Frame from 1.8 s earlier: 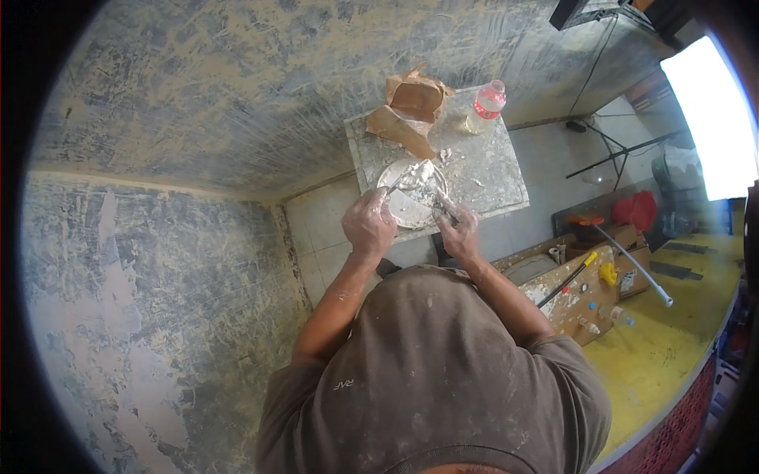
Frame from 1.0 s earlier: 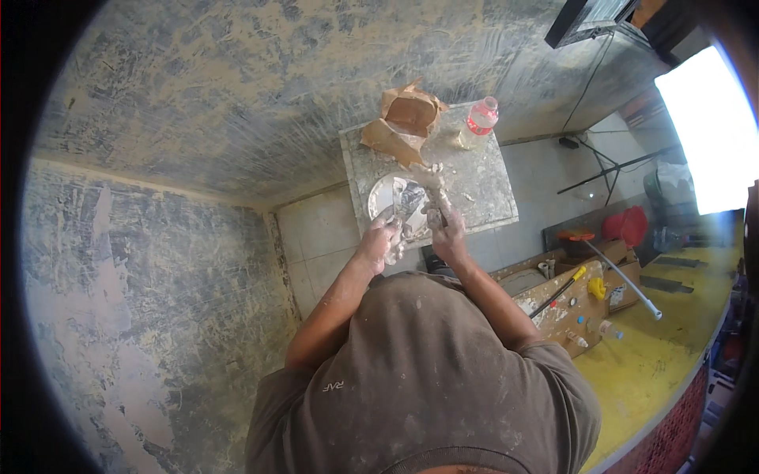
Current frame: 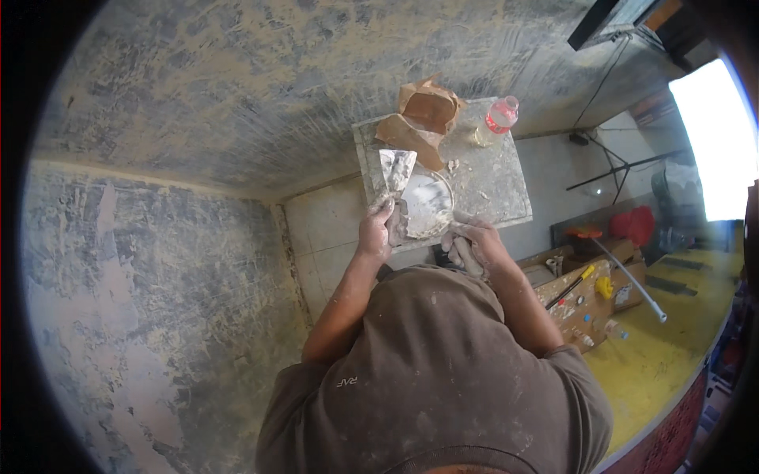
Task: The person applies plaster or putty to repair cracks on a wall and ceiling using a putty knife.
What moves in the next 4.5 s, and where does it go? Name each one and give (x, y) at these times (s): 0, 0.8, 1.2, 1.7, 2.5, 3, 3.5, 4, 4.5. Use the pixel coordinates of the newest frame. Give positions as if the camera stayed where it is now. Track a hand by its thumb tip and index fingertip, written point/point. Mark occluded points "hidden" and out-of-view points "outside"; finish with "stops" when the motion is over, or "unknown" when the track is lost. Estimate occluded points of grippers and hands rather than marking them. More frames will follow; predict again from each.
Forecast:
putty knife with narrower steel blade: (393, 192) (383, 204) (382, 203) (399, 184) (398, 178) (378, 187) (418, 183) (405, 173) (387, 199)
wide putty knife with white handle: (448, 231) (450, 225) (462, 219) (462, 171) (455, 220) (458, 229) (475, 165) (474, 219) (455, 230)
left hand: (392, 203)/(400, 195) (381, 214)/(390, 202) (355, 204)/(385, 197) (398, 194)/(406, 178) (394, 191)/(400, 177) (361, 197)/(381, 183) (409, 198)/(419, 197) (401, 192)/(412, 185) (369, 208)/(383, 196)
right hand: (459, 224)/(446, 218) (461, 228)/(445, 238) (472, 227)/(454, 218) (466, 203)/(459, 180) (466, 216)/(448, 216) (465, 228)/(443, 216) (475, 201)/(470, 181) (485, 214)/(467, 202) (463, 224)/(445, 222)

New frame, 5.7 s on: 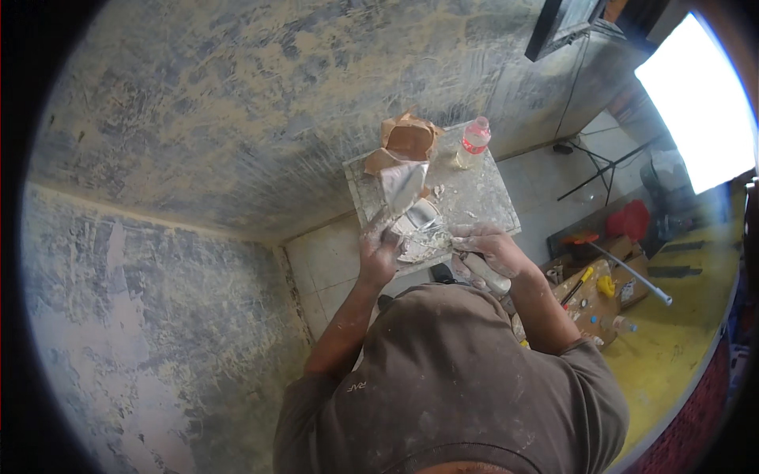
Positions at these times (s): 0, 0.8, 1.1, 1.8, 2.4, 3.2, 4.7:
putty knife with narrower steel blade: (393, 207) (326, 241) (323, 249) (297, 303) (286, 368) (248, 416) (201, 381)
wide putty knife with white handle: (451, 246) (418, 226) (379, 245) (340, 303) (289, 309) (256, 419) (189, 352)
left hand: (394, 226)/(402, 215) (322, 256)/(336, 254) (320, 265)/(326, 256) (303, 312)/(296, 297) (302, 382)/(298, 373) (263, 426)/(246, 421) (207, 381)/(202, 382)
right hand: (462, 243)/(444, 244) (418, 257)/(401, 248) (397, 260)/(377, 245) (349, 291)/(337, 300) (302, 310)/(281, 312) (250, 413)/(255, 415) (185, 344)/(192, 356)

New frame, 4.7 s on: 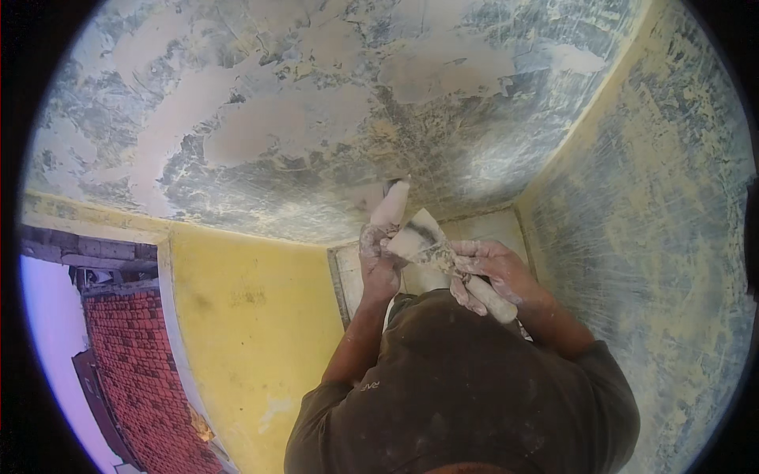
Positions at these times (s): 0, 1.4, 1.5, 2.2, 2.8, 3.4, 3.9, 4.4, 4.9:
putty knife with narrower steel blade: (384, 220) (332, 242) (337, 240) (414, 226) (426, 202) (480, 190) (453, 184) (427, 213) (391, 216)
wide putty knife with white handle: (447, 261) (385, 295) (376, 301) (457, 264) (506, 236) (503, 201) (514, 231) (475, 251) (503, 221)
left hand: (389, 240)/(382, 219) (330, 262)/(337, 251) (333, 262)/(339, 249) (387, 232)/(408, 225) (409, 211)/(422, 199) (464, 214)/(464, 202) (441, 203)/(443, 189) (410, 220)/(413, 206) (382, 239)/(386, 234)
right hand: (463, 261)/(439, 260) (394, 302)/(386, 285) (388, 310)/(374, 294) (472, 264)/(443, 249) (522, 239)/(494, 234) (504, 211)/(505, 192) (531, 234)/(506, 226) (490, 247)/(462, 236) (526, 228)/(502, 204)

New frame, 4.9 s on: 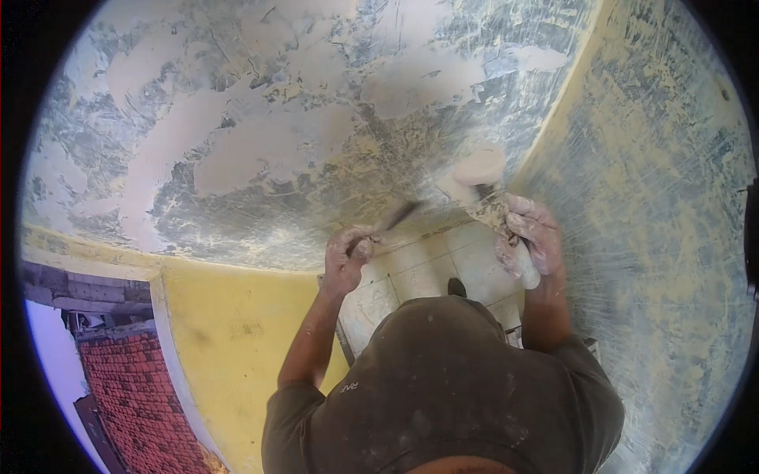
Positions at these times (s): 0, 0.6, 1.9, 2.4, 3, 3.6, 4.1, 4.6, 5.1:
putty knife with narrower steel blade: (384, 226) (402, 205) (362, 235) (375, 270) (377, 245) (394, 262) (378, 269) (274, 258) (252, 259)
wide putty knife with white handle: (493, 213) (459, 206) (429, 232) (446, 242) (460, 233) (424, 238) (456, 241) (383, 223) (387, 204)
left hand: (378, 249)/(381, 245) (392, 224)/(397, 216) (348, 251)/(369, 237) (363, 259)/(365, 256) (359, 250)/(358, 244) (366, 260)/(372, 263) (354, 264)/(355, 264) (276, 245)/(302, 231) (278, 185)/(288, 171)
right hand: (516, 216)/(490, 198) (461, 229)/(447, 212) (440, 232)/(432, 246) (455, 235)/(435, 253) (475, 231)/(457, 236) (438, 240)/(425, 242) (466, 233)/(451, 232) (430, 219)/(408, 209) (430, 195)/(398, 175)

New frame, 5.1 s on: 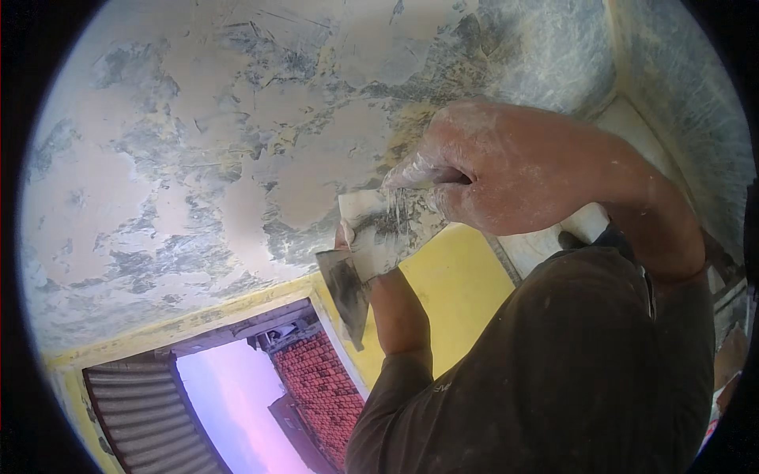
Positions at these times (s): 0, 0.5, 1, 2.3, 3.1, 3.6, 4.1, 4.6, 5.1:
putty knife with narrower steel blade: (346, 282) (408, 201) (439, 196) (464, 191) (427, 235) (387, 263) (380, 274) (376, 274) (378, 281)
wide putty knife with white handle: (406, 218) (515, 117) (481, 248) (511, 150) (440, 158) (378, 253) (361, 275) (335, 284) (370, 291)
left hand: (339, 210)/(347, 188) (382, 239)/(398, 209) (440, 228)/(441, 205) (466, 224)/(476, 195) (437, 252)/(439, 236) (396, 275)/(403, 271) (386, 288)/(393, 282) (386, 291)/(384, 277) (383, 293)/(391, 288)
right hand: (452, 183)/(414, 169) (529, 133)/(497, 76) (482, 252)/(471, 214) (523, 179)/(497, 139) (460, 145)/(439, 144) (390, 257)/(367, 240) (366, 282)/(363, 263) (344, 292)/(326, 275) (377, 302)/(370, 281)

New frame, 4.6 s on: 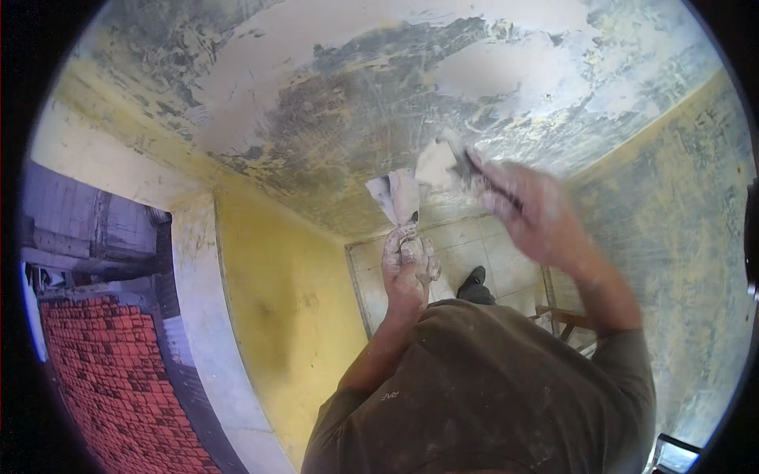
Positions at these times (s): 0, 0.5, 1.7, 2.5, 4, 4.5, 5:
putty knife with narrower steel blade: (403, 218) (411, 227) (404, 218) (361, 217) (314, 196) (303, 202) (302, 202)
wide putty knife with white handle: (467, 179) (463, 225) (518, 161) hidden hidden hidden hidden
left hand: (415, 248)/(411, 227) (420, 248)/(425, 246) (412, 241)/(409, 230) (367, 232)/(369, 221) (316, 210)/(324, 195) (303, 219)/(313, 209) (302, 221)/(312, 209)
right hand: (489, 199)/(473, 155) (485, 244)/(478, 210) (525, 183)/(521, 147) unknown

